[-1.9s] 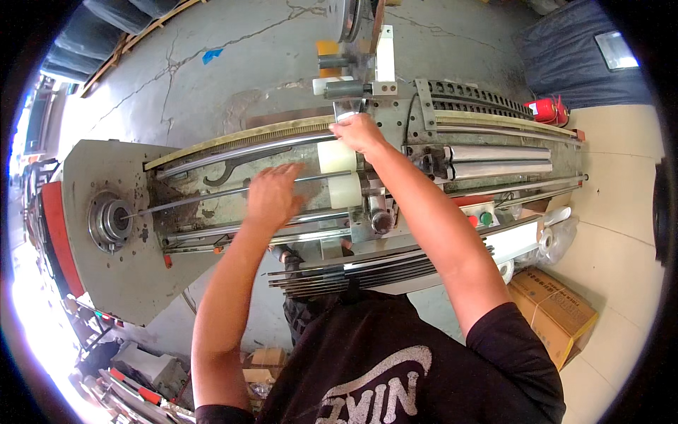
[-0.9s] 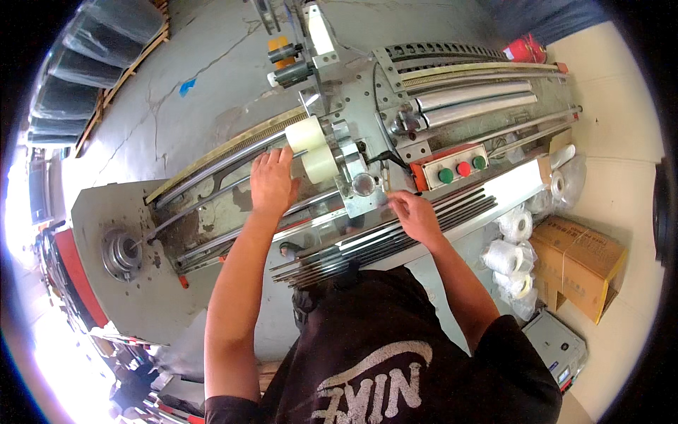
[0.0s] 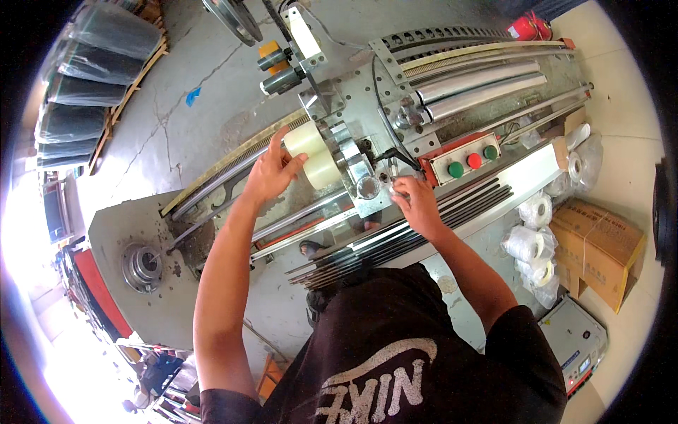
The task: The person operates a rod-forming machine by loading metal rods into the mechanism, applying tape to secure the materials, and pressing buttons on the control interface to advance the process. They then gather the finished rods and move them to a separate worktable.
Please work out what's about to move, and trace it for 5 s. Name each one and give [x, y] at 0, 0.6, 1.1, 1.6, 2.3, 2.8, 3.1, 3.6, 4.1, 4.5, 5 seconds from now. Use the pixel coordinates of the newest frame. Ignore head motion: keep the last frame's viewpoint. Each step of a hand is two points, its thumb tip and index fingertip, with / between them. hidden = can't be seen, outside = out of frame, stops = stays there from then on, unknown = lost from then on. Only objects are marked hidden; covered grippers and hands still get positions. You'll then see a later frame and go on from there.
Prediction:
small roll of clear tape: [390, 187] [320, 187] [305, 169] [296, 157] [292, 149] [293, 149] [302, 157] [297, 159] [386, 218] hidden hidden
left hand: [304, 160]/[285, 131] [297, 157]/[288, 142] [299, 159]/[299, 153] [297, 158]/[300, 163] [293, 153]/[282, 152] [295, 154]/[283, 155] [298, 153]/[303, 145] [294, 154]/[295, 156] [296, 156]/[293, 155] [297, 159]/[294, 154] [300, 167]/[296, 164]
right hand: [394, 199]/[397, 185] [319, 190]/[331, 180] [306, 180]/[318, 167] [298, 157]/[305, 152] [310, 134]/[305, 141] [306, 133]/[301, 137] [321, 165]/[312, 162] [294, 166]/[297, 173] [388, 225]/[382, 214] [389, 189]/[385, 173] [278, 214]/[273, 196]

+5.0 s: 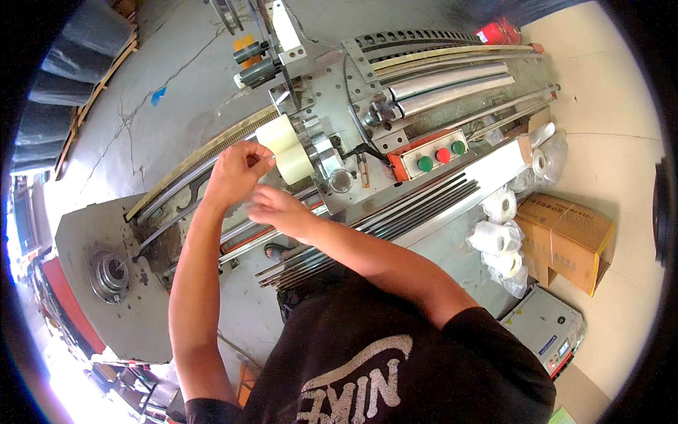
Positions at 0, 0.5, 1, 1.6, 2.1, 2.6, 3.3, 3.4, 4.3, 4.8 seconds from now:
long dark metal rod: [201, 201] [209, 180] [331, 235] [377, 253] [368, 248] hidden hidden hidden hidden hidden
long dark metal rod: hidden hidden hidden hidden hidden hidden [379, 242] [397, 225] [380, 116] [373, 114]
left hand: [271, 162]/[266, 160] [139, 251]/[135, 245] [229, 282]/[228, 275] [289, 294]/[271, 286] [266, 273]/[260, 272] [257, 266]/[258, 270] [242, 314]/[236, 311] [241, 301]/[236, 297] [235, 187]/[231, 186] [249, 119]/[245, 114]
right hand: [249, 212]/[242, 194] [244, 143]/[240, 153] [470, 160]/[463, 159] [465, 192]/[471, 204] [417, 229]/[420, 221] [368, 277]/[368, 267] [332, 282]/[334, 273] [344, 267]/[344, 258] [322, 147]/[318, 139] [324, 146]/[318, 136]

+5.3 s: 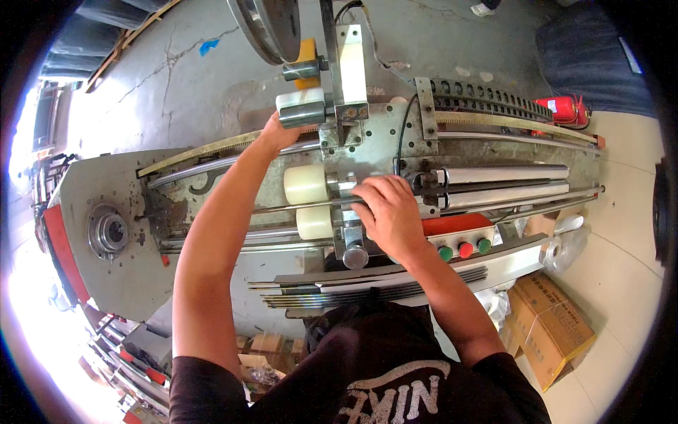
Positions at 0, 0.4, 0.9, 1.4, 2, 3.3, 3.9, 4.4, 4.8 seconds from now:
long dark metal rod: [415, 192] [414, 193] [406, 204] [400, 216] [408, 212] [403, 201] [410, 205] [402, 207] [397, 203]
left hand: [317, 122]/[314, 111] [299, 150]/[299, 158] [285, 182]/[290, 178] [300, 209]/[297, 201] [290, 206]/[275, 191] [305, 227]/[294, 193] [304, 228]/[292, 197] [303, 230]/[297, 201] [276, 226]/[271, 224]
right hand: [357, 204]/[358, 191] [354, 206]/[359, 195] [359, 220]/[359, 207] [361, 233]/[360, 221] [359, 229]/[359, 218] [353, 215]/[353, 205] [350, 223]/[354, 199] [308, 230]/[322, 225] [315, 225]/[321, 205]

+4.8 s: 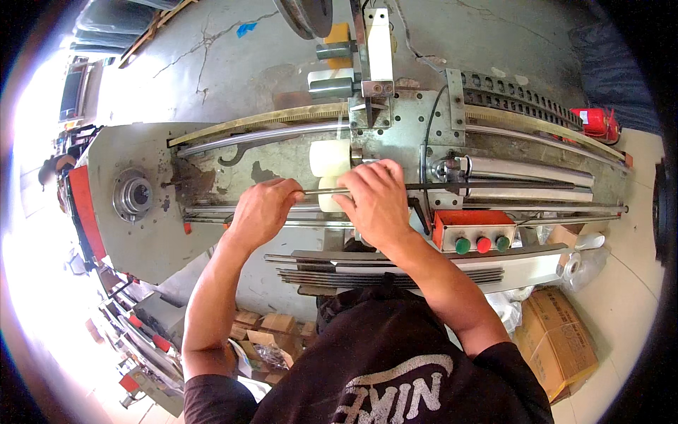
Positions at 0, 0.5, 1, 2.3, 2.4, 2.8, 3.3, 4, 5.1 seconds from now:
long dark metal rod: [418, 187] [421, 177] [428, 174] [434, 166] [434, 168] [395, 173] [309, 169] [237, 168] [229, 170]
left hand: [298, 197]/[294, 195] [304, 184]/[298, 179] [337, 213]/[344, 173] [340, 197]/[345, 167] [342, 198]/[348, 168] [334, 195]/[340, 168] [269, 189]/[269, 167] [177, 203]/[169, 182] [179, 195]/[177, 176]
right hand: [336, 200]/[343, 180] [407, 184]/[404, 171] [407, 172]/[405, 169] [428, 259]/[431, 240] [398, 273]/[398, 255] [361, 286]/[357, 271] [288, 280]/[284, 264] [255, 262]/[251, 240] unknown

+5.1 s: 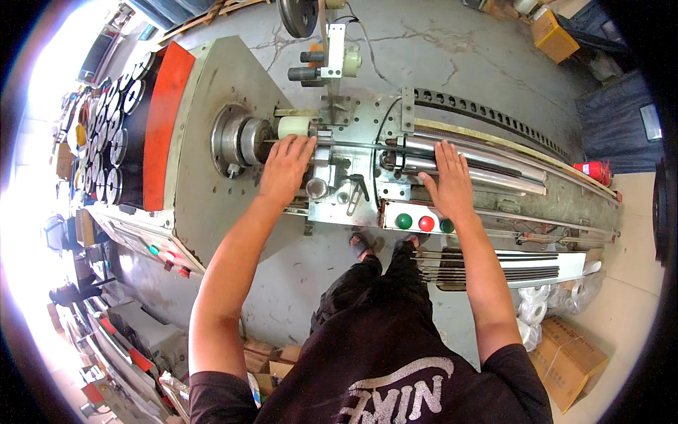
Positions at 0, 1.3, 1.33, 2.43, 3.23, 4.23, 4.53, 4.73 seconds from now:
long dark metal rod: [392, 148] [371, 147] [371, 147] [356, 148] [342, 146] [340, 138] [324, 137] [321, 137]
left hand: [299, 163]/[312, 138] [273, 164]/[279, 137] [272, 164]/[278, 137] [276, 166]/[282, 139] [269, 167]/[273, 140] [289, 157]/[295, 135] [273, 156]/[278, 134] [260, 155]/[262, 135]

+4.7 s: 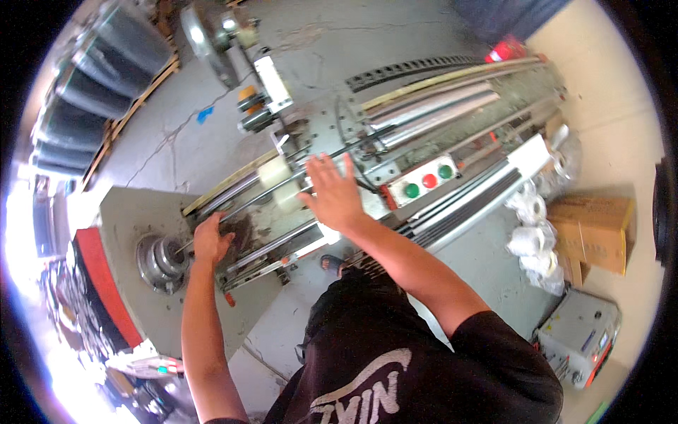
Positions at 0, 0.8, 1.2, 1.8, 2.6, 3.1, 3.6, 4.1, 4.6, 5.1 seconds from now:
long dark metal rod: [284, 183] [268, 193] [258, 198] [252, 203] [252, 205] [249, 208] [243, 219] [238, 226] stops
left hand: [231, 236]/[222, 215] [278, 215]/[267, 192] [265, 221]/[257, 196] [203, 253]/[193, 240] [253, 225]/[240, 210] [280, 211]/[271, 194] [231, 242]/[224, 227] [255, 231]/[246, 215] [288, 208]/[283, 196] [292, 210]/[281, 191]
right hand: [301, 194]/[310, 161] [316, 187]/[321, 157] [322, 184]/[325, 154] [326, 182]/[331, 153] [314, 193]/[315, 162] [319, 193]/[317, 162] [301, 153]/[304, 145] [283, 156]/[293, 154] [284, 142]/[288, 153] [344, 184]/[341, 196]

